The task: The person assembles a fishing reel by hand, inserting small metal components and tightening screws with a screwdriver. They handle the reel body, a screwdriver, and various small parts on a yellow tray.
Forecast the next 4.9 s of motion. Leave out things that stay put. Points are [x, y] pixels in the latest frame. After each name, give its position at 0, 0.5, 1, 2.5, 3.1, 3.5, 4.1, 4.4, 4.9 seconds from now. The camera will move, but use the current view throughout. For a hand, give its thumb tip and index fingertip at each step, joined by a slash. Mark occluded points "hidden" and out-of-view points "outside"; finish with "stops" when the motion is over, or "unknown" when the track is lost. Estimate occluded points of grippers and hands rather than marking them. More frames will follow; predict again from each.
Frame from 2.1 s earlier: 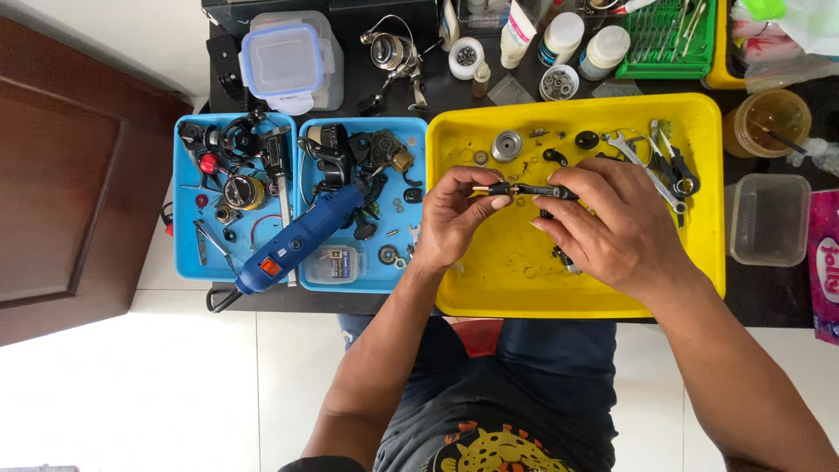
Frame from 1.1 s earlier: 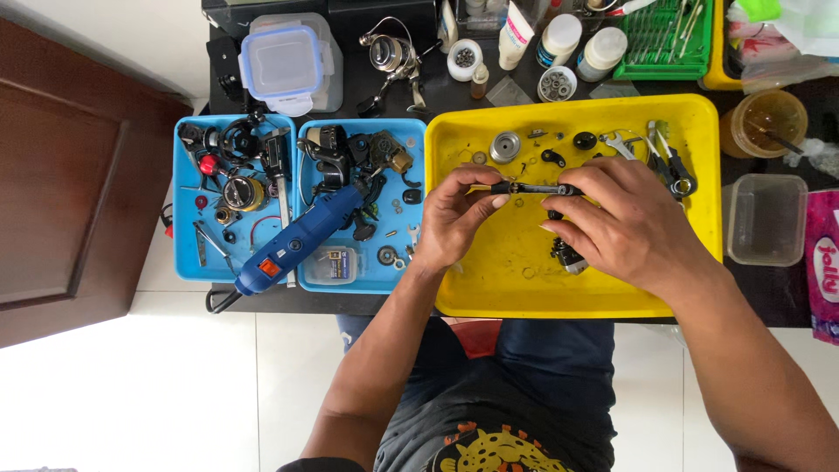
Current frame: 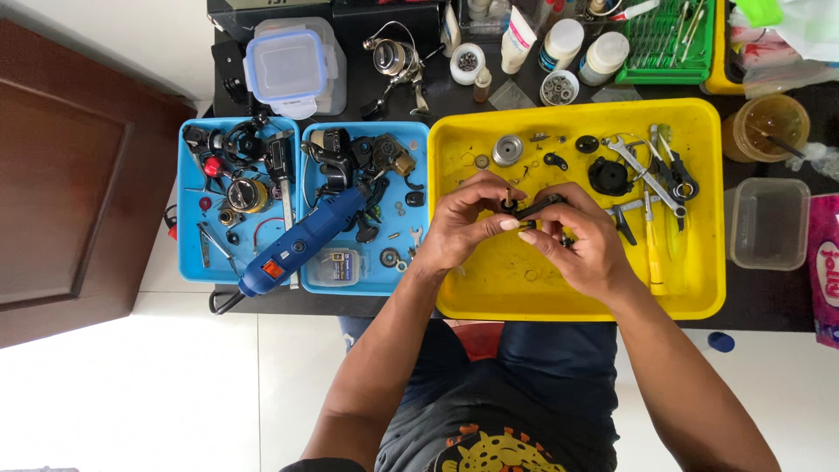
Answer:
black reel crank handle: [527, 211] [503, 198] [482, 199] [459, 203] [460, 208] [492, 214] [496, 219] [513, 220] [548, 220]
small black handle cap: hidden hidden [547, 211] hidden [494, 205] [551, 190] [553, 180] [541, 228] hidden
left hand: [519, 223]/[518, 196] [478, 178]/[482, 159] [464, 172]/[476, 154] [425, 175]/[434, 168] [432, 178]/[439, 171] [480, 186]/[483, 181] [497, 195]/[492, 189] [506, 202]/[503, 194] [467, 182]/[481, 175]
right hand: [523, 235]/[528, 221] [535, 222]/[528, 202] [547, 225]/[541, 197] [485, 231]/[485, 211] [495, 216]/[496, 203] [550, 205]/[552, 180] [553, 195]/[550, 169] [541, 240]/[533, 218] [546, 258]/[541, 239]

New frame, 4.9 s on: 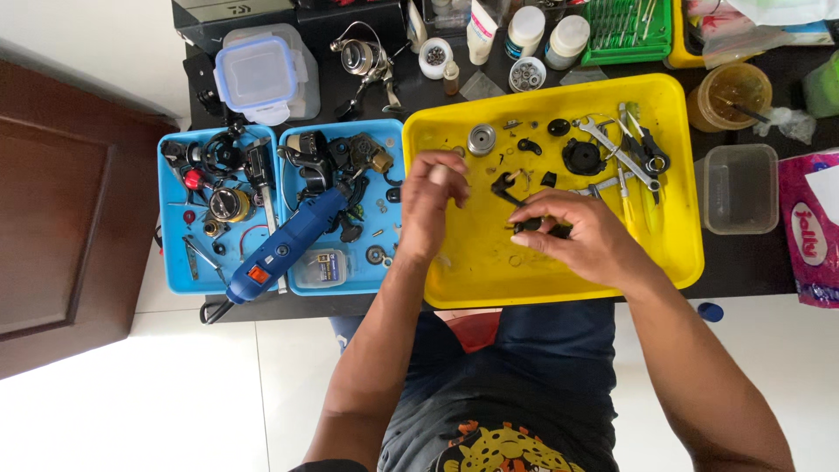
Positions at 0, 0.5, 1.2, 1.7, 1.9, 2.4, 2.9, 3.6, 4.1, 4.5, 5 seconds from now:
black reel crank handle: [514, 201] [452, 226] [446, 230] [436, 234] [449, 238] stops
black fishing reel body: [560, 233] [560, 233] [560, 233] [560, 233] [560, 233] [542, 244] [512, 204] [453, 181] [442, 150] [450, 147] [453, 166]
left hand: [439, 173]/[454, 166] [352, 176]/[383, 158] [332, 179]/[377, 159] [336, 178]/[379, 158] [340, 177]/[384, 159] [353, 175]/[397, 158] [375, 173]/[410, 160] [442, 182]/[467, 164] [448, 177]/[482, 146] [452, 179]/[481, 150] [458, 193]/[489, 158]
right hand: [521, 240]/[515, 223] [459, 247]/[456, 239] [464, 229]/[467, 216] [446, 247]/[447, 225] [477, 237]/[479, 218] [532, 255]/[562, 219] [522, 233]/[521, 184] [469, 209]/[465, 158] [466, 198]/[462, 137] [464, 201]/[471, 147] [479, 217]/[479, 176]

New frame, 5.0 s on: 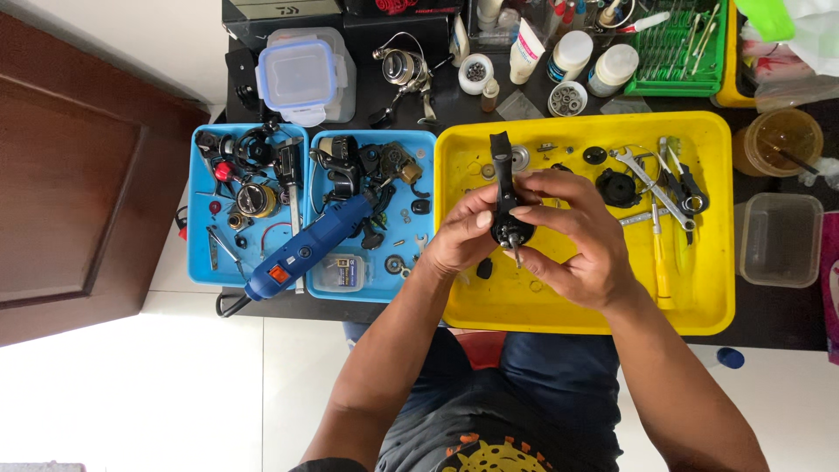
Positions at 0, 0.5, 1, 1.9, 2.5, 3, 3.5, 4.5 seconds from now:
black fishing reel body: [510, 218] [498, 212] [503, 206] [491, 218] [496, 218] [510, 211] [517, 210] [519, 211]
left hand: [488, 218]/[523, 185] [497, 212]/[534, 193] [496, 228]/[526, 192] [498, 244]/[525, 199] [505, 244]/[528, 200] [502, 236]/[536, 190] [512, 238]/[532, 188] [506, 226]/[530, 185]
right hand: [513, 251]/[518, 211] [520, 239]/[525, 202] [521, 233]/[531, 221] [515, 243]/[523, 209] [517, 245]/[522, 211] [517, 235]/[529, 208] [524, 232]/[541, 212] [526, 232]/[544, 212]

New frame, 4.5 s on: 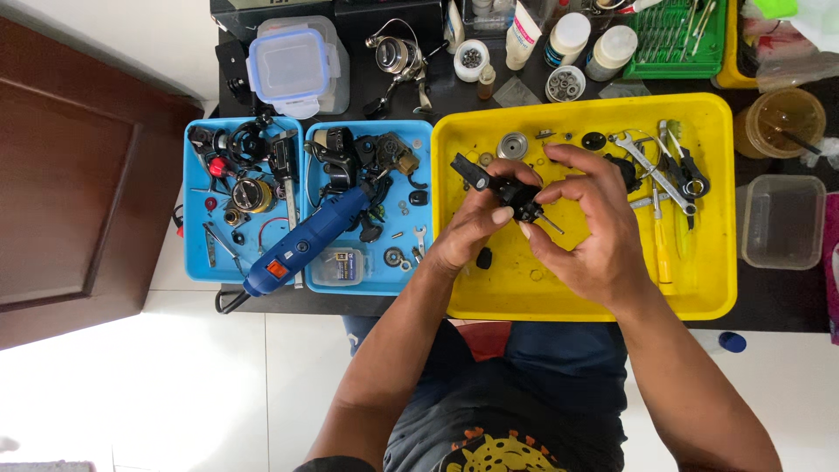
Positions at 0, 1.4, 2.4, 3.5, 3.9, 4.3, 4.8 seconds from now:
left hand: [504, 215]/[528, 172] [492, 204]/[529, 170] [496, 217]/[529, 173] [500, 217]/[529, 174] [494, 202]/[531, 175] [507, 206]/[525, 171] [508, 198]/[525, 166]
right hand: [524, 220]/[542, 199] [508, 229]/[519, 198] [512, 226]/[520, 194] [512, 227]/[515, 197] [509, 226]/[529, 189] [516, 214]/[537, 193] [524, 212]/[539, 195]

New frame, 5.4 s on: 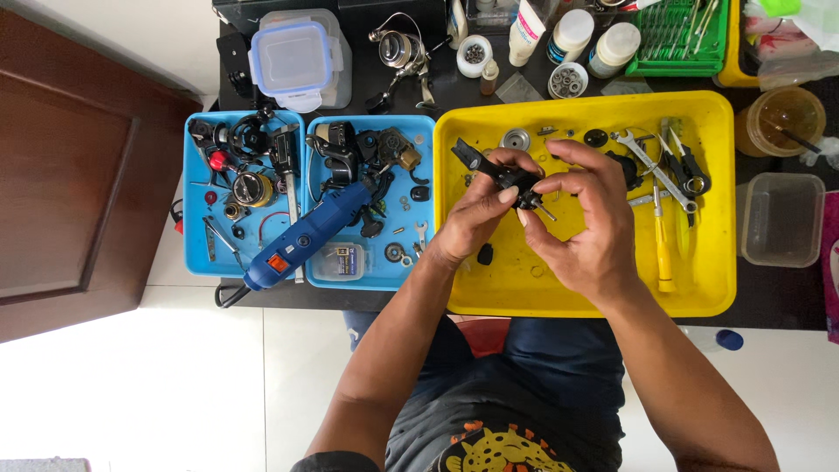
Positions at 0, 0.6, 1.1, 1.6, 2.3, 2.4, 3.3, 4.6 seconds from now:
black fishing reel body: [515, 182] [514, 182] [514, 180] [513, 175] [495, 173] [494, 174] [493, 174] [480, 177]
small black and silver bearing ring: hidden hidden [535, 202] [553, 208] [607, 200] [598, 203] [564, 216] [505, 195]
left hand: [511, 192]/[530, 162] [511, 193]/[528, 163] [512, 191]/[526, 158] [507, 181]/[522, 160] [482, 168]/[505, 154] [482, 167]/[506, 154] [477, 164]/[504, 150] [460, 158]/[496, 157]
right hand: [528, 207]/[542, 190] [528, 211]/[541, 190] [530, 212]/[546, 192] [547, 217]/[564, 197] [622, 223]/[606, 193] [607, 224]/[597, 194] [578, 245]/[563, 198] [503, 211]/[510, 185]

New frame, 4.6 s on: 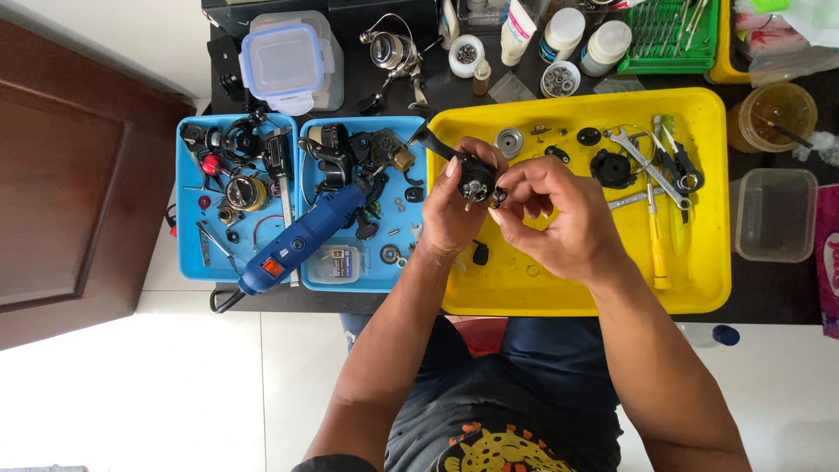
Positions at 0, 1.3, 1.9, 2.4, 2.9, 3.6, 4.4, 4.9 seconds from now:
black fishing reel body: [473, 177] [473, 180] [478, 180] [490, 176] [488, 175] stops
small black and silver bearing ring: [498, 195] [530, 173] [562, 204] [562, 206] [563, 204] hidden hidden hidden
left hand: [453, 159]/[489, 157] [461, 165]/[490, 168] [468, 154]/[498, 166] [483, 153]/[508, 162] [478, 153]/[503, 160] [469, 147]/[500, 156] stops
right hand: [496, 212]/[503, 185] [526, 184]/[532, 160] [558, 215]/[570, 194] [560, 219]/[565, 196] [562, 222]/[565, 198] [505, 213]/[510, 191] [505, 208]/[515, 190] [506, 208]/[517, 190]

